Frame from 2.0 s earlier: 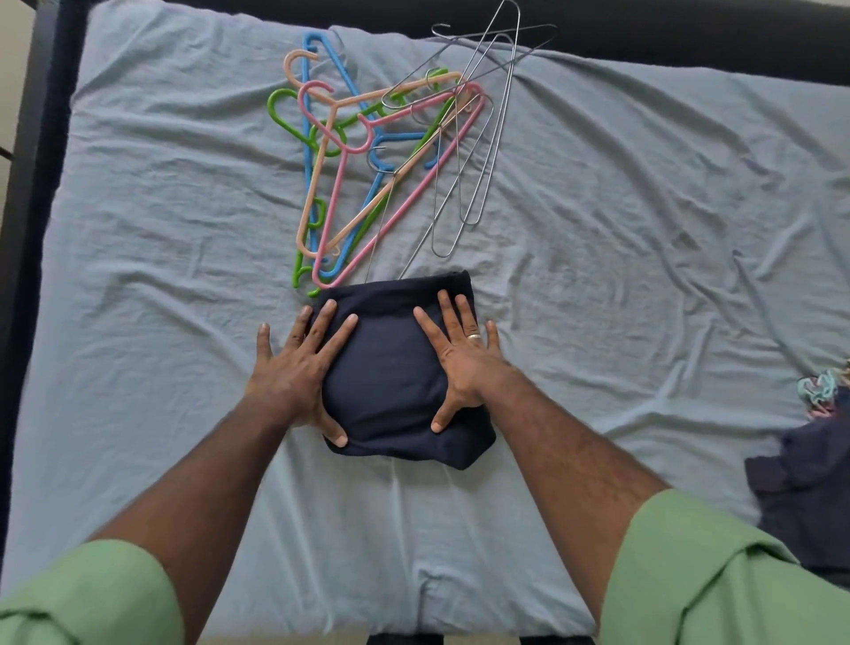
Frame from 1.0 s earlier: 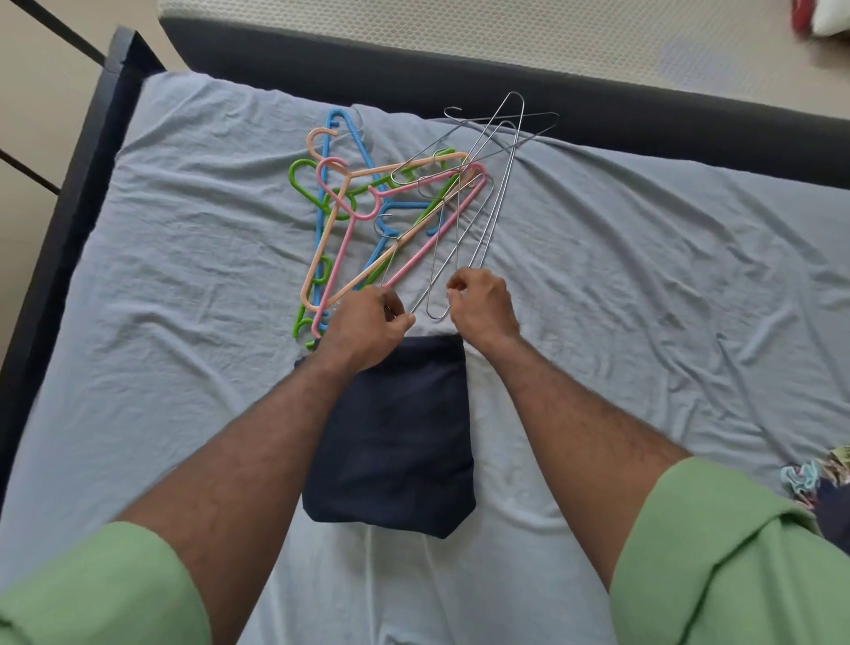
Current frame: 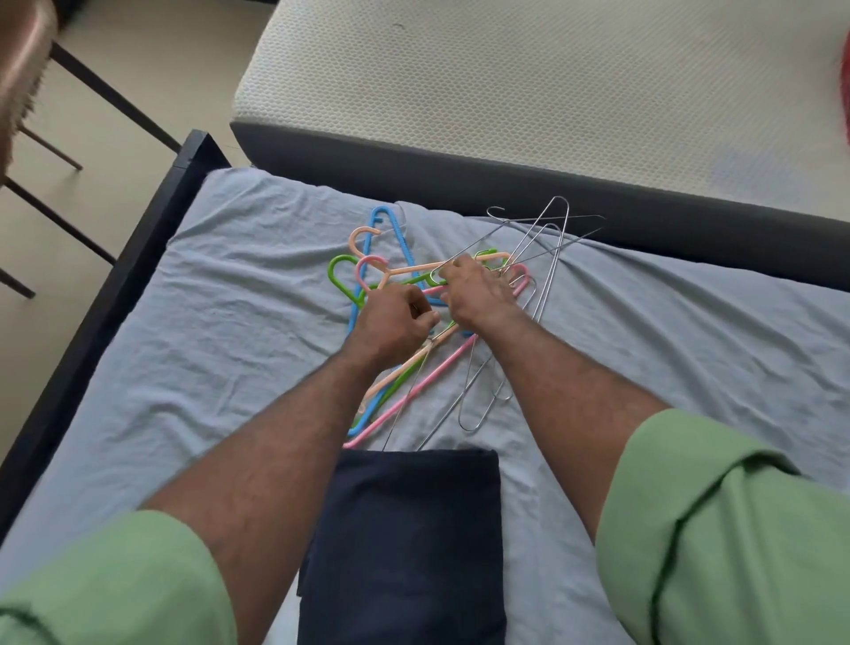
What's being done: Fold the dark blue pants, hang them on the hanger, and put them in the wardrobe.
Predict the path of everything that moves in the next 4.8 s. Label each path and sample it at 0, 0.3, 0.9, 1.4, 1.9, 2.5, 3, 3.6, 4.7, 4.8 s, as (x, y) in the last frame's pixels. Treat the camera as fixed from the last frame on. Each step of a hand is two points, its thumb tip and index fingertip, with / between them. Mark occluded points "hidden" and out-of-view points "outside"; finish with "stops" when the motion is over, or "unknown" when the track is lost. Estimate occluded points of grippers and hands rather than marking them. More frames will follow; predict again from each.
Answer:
silver wire hanger: (502, 299) (501, 303) (508, 314) (515, 349) (535, 328) (502, 338) (481, 339) (520, 323) (445, 447) (439, 466)
silver wire hanger: (445, 362) (445, 360) (454, 365) (472, 363) (478, 364) (459, 373) (453, 384) (467, 367) (476, 359) (476, 359)
left hand: (432, 312)/(428, 318) (435, 318)/(431, 325) (433, 356)/(454, 358) (445, 353)/(453, 364) (446, 367)/(453, 384) (432, 345)/(434, 356) (446, 362)/(472, 359) (475, 376)/(462, 350) (364, 522)/(312, 531) (373, 547)/(325, 551)
right hand: (448, 289)/(443, 274) (456, 280)/(450, 281) (456, 355)/(462, 365) (473, 418)/(466, 411) (504, 341)/(522, 329) (466, 358)/(466, 362) (483, 320)/(474, 326) (517, 297)/(499, 317) (464, 514)/(449, 521) (456, 536)/(442, 544)

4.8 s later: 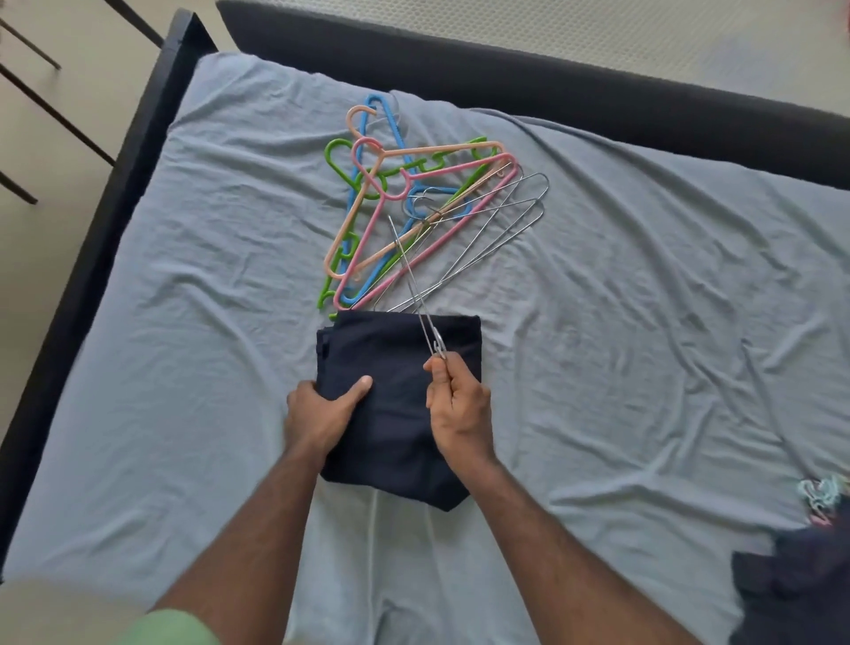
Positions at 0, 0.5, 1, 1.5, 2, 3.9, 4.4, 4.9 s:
dark blue pants: (393, 404) (393, 404) (393, 404) (393, 404) (395, 400) hidden (25, 522) (25, 522)
silver wire hanger: (428, 323) (353, 410) (262, 477) (250, 503) (265, 487) outside outside outside
left hand: (373, 376)/(334, 390) (323, 402)/(327, 415) (230, 466)/(246, 465) (227, 476)/(234, 473) (241, 457)/(250, 454) outside outside outside
right hand: (439, 361)/(428, 369) (367, 441)/(362, 456) (284, 492)/(291, 478) (388, 486)/(357, 411) (378, 467)/(378, 409) unknown

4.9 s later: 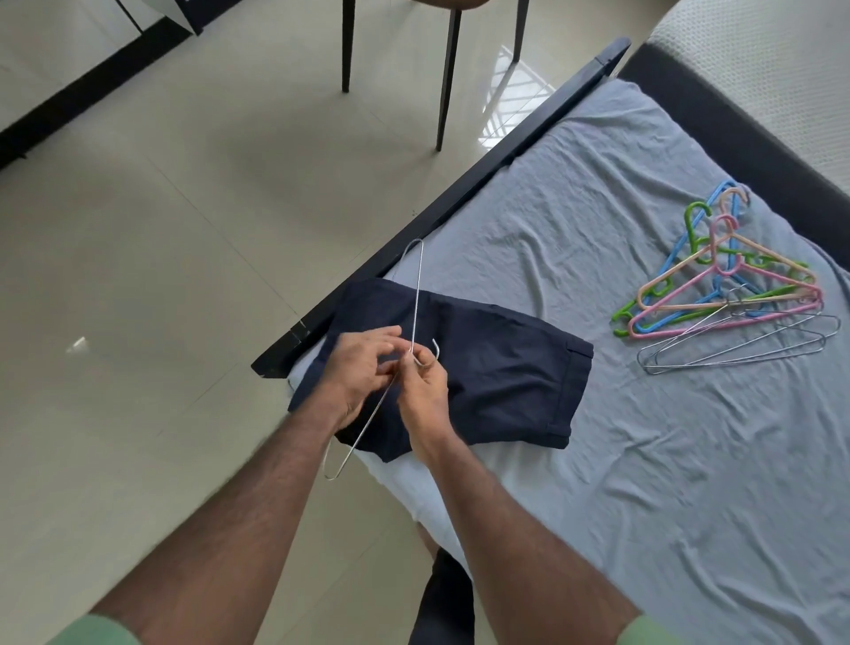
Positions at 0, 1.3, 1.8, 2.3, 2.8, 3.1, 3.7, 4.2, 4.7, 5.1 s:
dark blue pants: (458, 372) (393, 352) (389, 360) (419, 384) hidden hidden hidden hidden hidden hidden
silver wire hanger: (402, 359) (424, 359) (407, 351) (435, 341) hidden hidden hidden hidden hidden hidden
left hand: (386, 348)/(409, 342) (290, 329)/(296, 322) (279, 364)/(245, 344) (426, 400)/(434, 364) (174, 283)/(145, 30) unknown
right hand: (396, 355)/(387, 355) (415, 353)/(409, 365) (404, 335)/(396, 347) (418, 304)/(409, 329) unknown

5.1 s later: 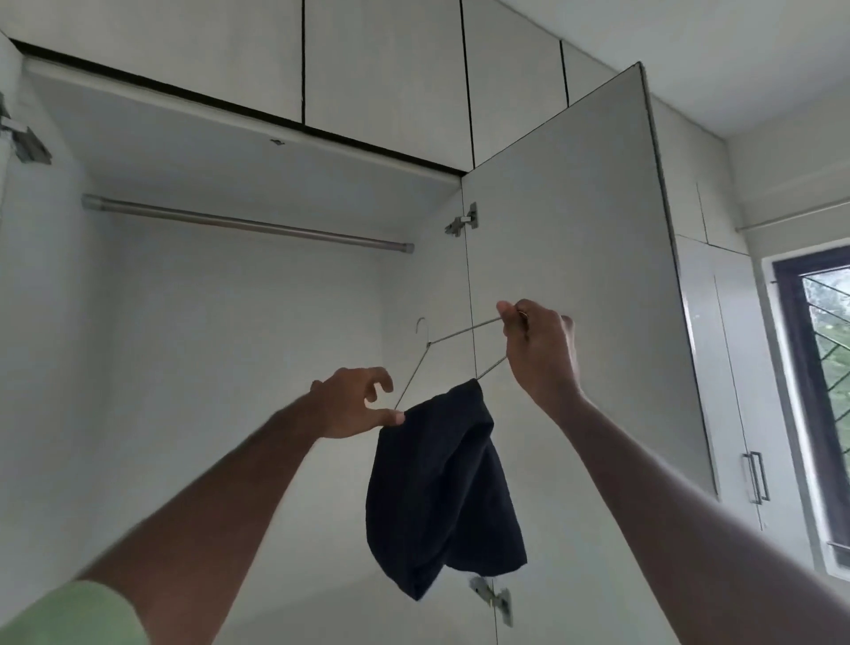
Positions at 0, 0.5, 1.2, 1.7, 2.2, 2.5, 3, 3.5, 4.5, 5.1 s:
dark blue pants: (438, 489) (417, 440) (384, 380) (384, 352) (392, 324) (395, 321) (399, 324) (390, 328) (399, 392) hidden
silver wire hanger: (445, 362) (416, 348) (395, 314) (385, 290) (389, 270) (392, 270) (397, 276) (392, 281) hidden hidden
left hand: (407, 413)/(389, 392) (366, 389)/(368, 408) (352, 324)/(339, 331) (363, 290)/(356, 296) (375, 297)/(372, 303) (373, 299)/(366, 302) (380, 307)/(372, 303) (377, 315)/(372, 318) (538, 507)/(519, 516) unknown
right hand: (508, 296)/(522, 339) (478, 286)/(481, 314) (449, 302)/(448, 319) (409, 285)/(416, 298) (408, 256)/(418, 259) (410, 254)/(418, 255) (414, 260)/(424, 256) (420, 275)/(431, 266) (579, 491)/(593, 501) unknown

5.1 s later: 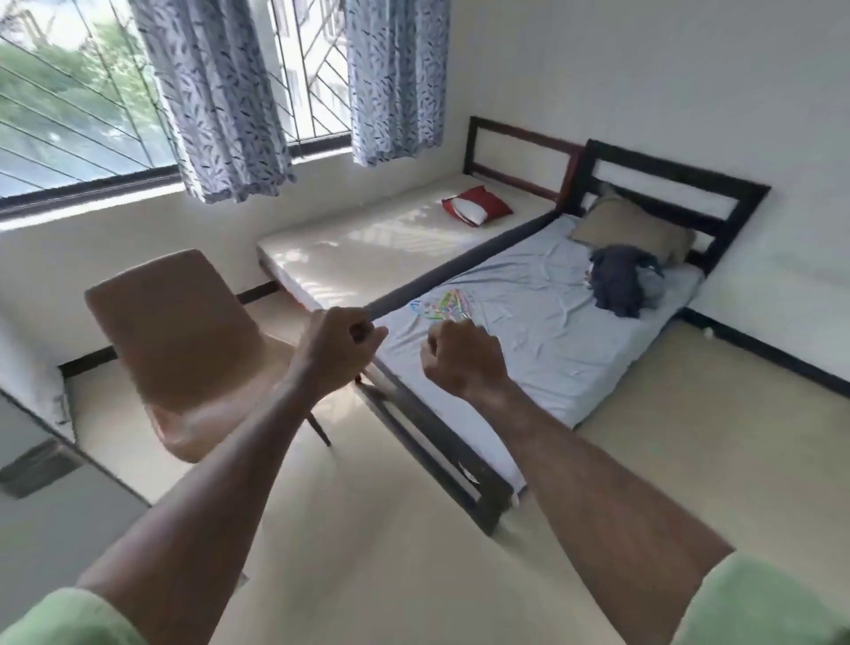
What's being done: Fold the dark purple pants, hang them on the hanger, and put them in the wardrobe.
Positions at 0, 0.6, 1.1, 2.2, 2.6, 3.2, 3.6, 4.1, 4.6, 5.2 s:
dark purple pants: (618, 277) (618, 277) (618, 277) (618, 277) (618, 277) (618, 277) (626, 269) (631, 257) (630, 251) (621, 260)
left hand: (379, 333)/(361, 352) (644, 346)/(625, 351) (706, 299)/(693, 305) (681, 220)/(679, 218) (658, 221)/(660, 221) (640, 239)/(637, 242) (634, 238)/(633, 242) (649, 245)/(649, 243) (644, 220)/(639, 236) (642, 222)/(643, 217)
right hand: (428, 344)/(436, 353) (698, 365)/(700, 378) (760, 300)/(763, 311) (705, 221)/(710, 225) (681, 224)/(682, 227) (637, 253)/(644, 255) (639, 250)/(640, 249) (656, 244)/(653, 249) (640, 240)/(635, 240) (648, 243)/(647, 247)

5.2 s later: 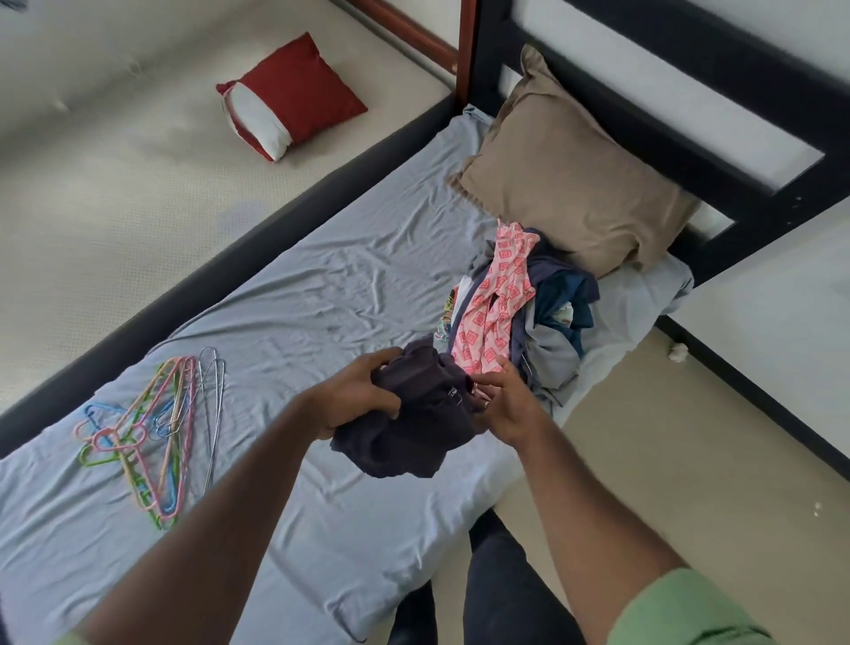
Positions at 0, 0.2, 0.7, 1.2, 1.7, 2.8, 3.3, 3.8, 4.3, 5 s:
dark purple pants: (409, 410) (384, 391) (358, 361) (351, 355) (350, 86) outside outside outside (424, 318) (389, 389)
left hand: (397, 415)/(416, 380) (356, 412)/(387, 380) (206, 391)/(220, 353) (148, 340)/(159, 328) unknown
right hand: (470, 386)/(492, 356) (465, 397)/(474, 359) (477, 243)/(454, 227) (494, 234)/(471, 253) outside unknown

